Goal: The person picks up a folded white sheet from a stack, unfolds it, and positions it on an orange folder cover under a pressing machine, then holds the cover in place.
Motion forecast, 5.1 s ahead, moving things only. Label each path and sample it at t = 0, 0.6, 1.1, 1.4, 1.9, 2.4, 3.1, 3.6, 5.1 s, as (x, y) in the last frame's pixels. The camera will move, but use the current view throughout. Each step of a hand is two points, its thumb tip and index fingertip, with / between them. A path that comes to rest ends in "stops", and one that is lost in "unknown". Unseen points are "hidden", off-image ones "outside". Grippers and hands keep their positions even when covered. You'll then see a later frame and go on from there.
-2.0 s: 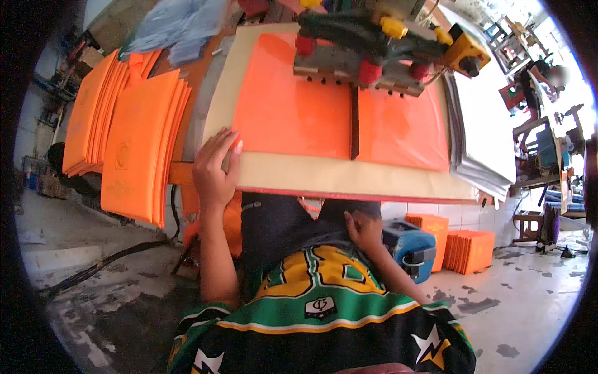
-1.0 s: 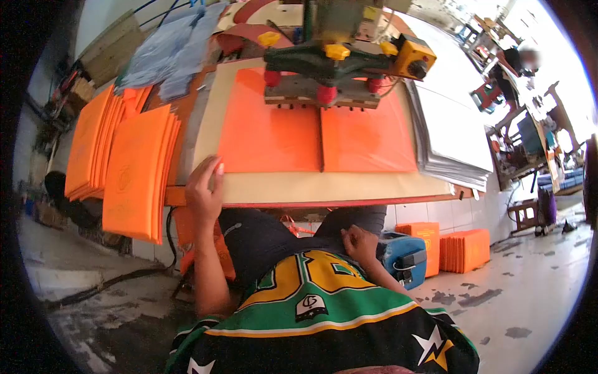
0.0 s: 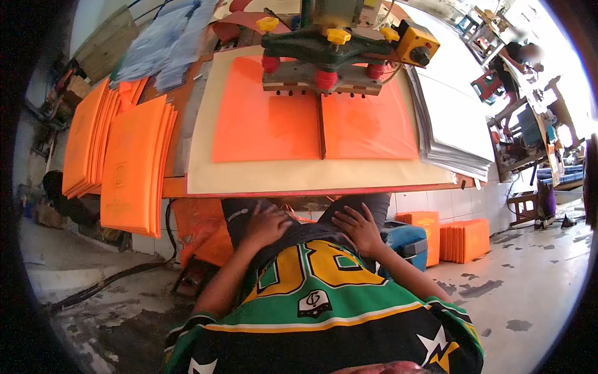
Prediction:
folded white plastic sheet: (456, 120) (456, 120) (456, 120) (456, 120) (449, 115) (449, 117) (453, 134) (437, 146) (367, 207)
left hand: (287, 224)/(287, 218) (305, 237)/(307, 230) (299, 244)/(301, 236) (243, 166)/(246, 156) (243, 151)/(237, 141) (242, 153)/(238, 143) (241, 152)/(237, 142) (340, 231)/(345, 200) (272, 202)/(289, 201)
right hand: (338, 236)/(334, 220) (317, 242)/(320, 241) (425, 175)/(424, 150) (489, 91)/(504, 77) (450, 115)/(461, 102) (451, 117)/(459, 107) (459, 168)/(457, 142) (423, 200)/(420, 172) (451, 184)/(457, 179)

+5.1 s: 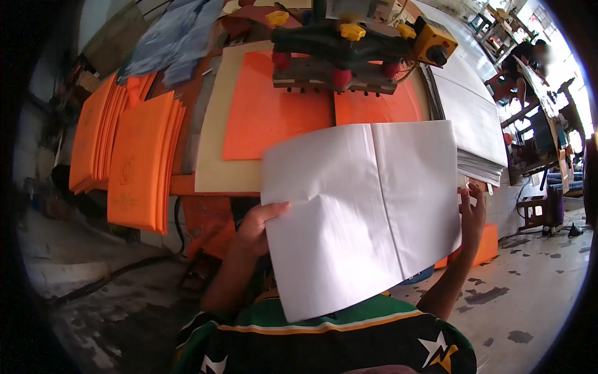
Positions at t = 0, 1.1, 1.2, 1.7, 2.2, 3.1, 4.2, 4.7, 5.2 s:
folded white plastic sheet: (378, 210) (432, 219) (444, 218) (432, 208) (427, 209) (344, 168) (331, 120) stops
left hand: (281, 204)/(299, 202) (346, 200)/(348, 180) (361, 202)/(365, 184) (347, 185)/(341, 159) (342, 190)/(335, 165) (239, 144)/(236, 125) (235, 130)/(233, 113) (233, 129)/(233, 117) (233, 131)/(234, 120)
right hand: (464, 189)/(470, 184) (521, 224)/(517, 212) (531, 226)/(527, 212) (520, 215)/(519, 203) (520, 206)/(516, 197) (439, 140)/(432, 131) (425, 136)/(424, 125) (427, 151)/(421, 141) (428, 149)/(422, 141)

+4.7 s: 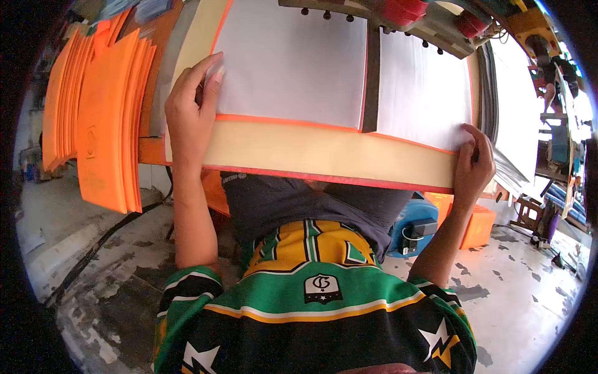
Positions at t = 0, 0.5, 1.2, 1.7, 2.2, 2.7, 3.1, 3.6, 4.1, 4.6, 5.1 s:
folded white plastic sheet: (360, 67) (354, 72) (350, 74) (350, 73) (348, 68) (347, 67) (349, 67) stops

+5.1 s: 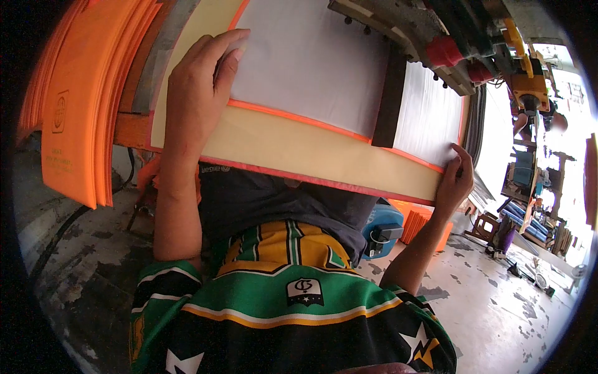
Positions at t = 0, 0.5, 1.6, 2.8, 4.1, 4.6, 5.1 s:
folded white plastic sheet: (372, 80) (352, 50) (350, 68) (332, 58) (406, 98) (413, 110) (425, 115)
left hand: (237, 52)/(244, 30) (232, 62)/(236, 36) (226, 64)/(246, 45) (223, 64)/(241, 43) (234, 54)/(246, 43) (231, 48)/(239, 35) (230, 55)/(235, 30)
right hand: (458, 157)/(455, 147) (457, 158)/(454, 148) (455, 196)/(466, 195) (458, 179)/(469, 174) (456, 160)/(456, 148) (458, 161)/(458, 152) (460, 163)/(461, 159)

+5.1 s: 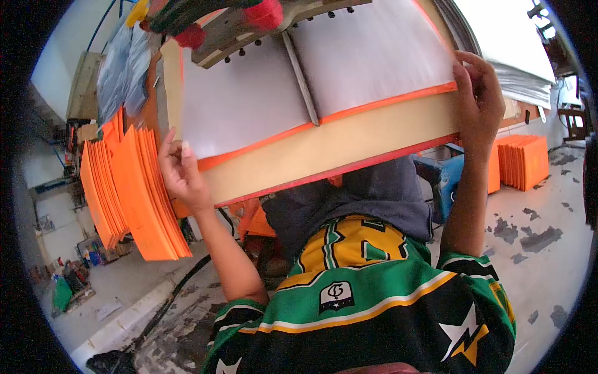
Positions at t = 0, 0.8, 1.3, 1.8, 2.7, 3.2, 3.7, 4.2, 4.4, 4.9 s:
folded white plastic sheet: (297, 75) (273, 81) (265, 88) (263, 90) (274, 71) stops
left hand: (184, 146)/(177, 132) (290, 135)/(295, 106) (290, 137)/(293, 112) (290, 140)/(294, 114) (261, 159)/(255, 135) (228, 189)/(208, 169) (312, 190)/(313, 176) (317, 153)/(311, 141) stops
right hand: (458, 66)/(458, 59) (344, 118)/(335, 103) (346, 115)/(335, 101) (348, 116)/(337, 104) (384, 118)/(376, 102) (452, 126)/(451, 109) (355, 181)/(354, 156) unknown

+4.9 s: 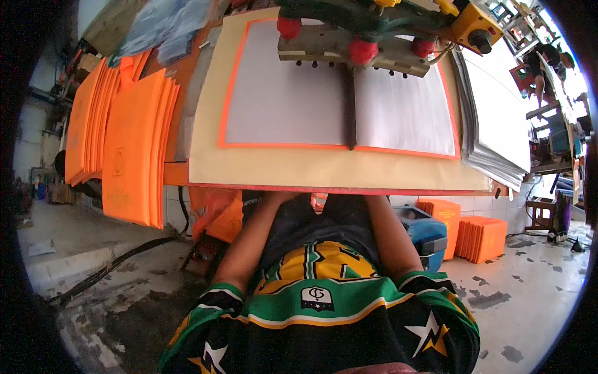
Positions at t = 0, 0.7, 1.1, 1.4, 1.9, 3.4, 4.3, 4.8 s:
left hand: (311, 179)/(306, 166) (310, 177)/(309, 168) (313, 177)/(307, 163) (312, 176)/(307, 164) (287, 251)/(298, 233) (231, 123)/(230, 116) stops

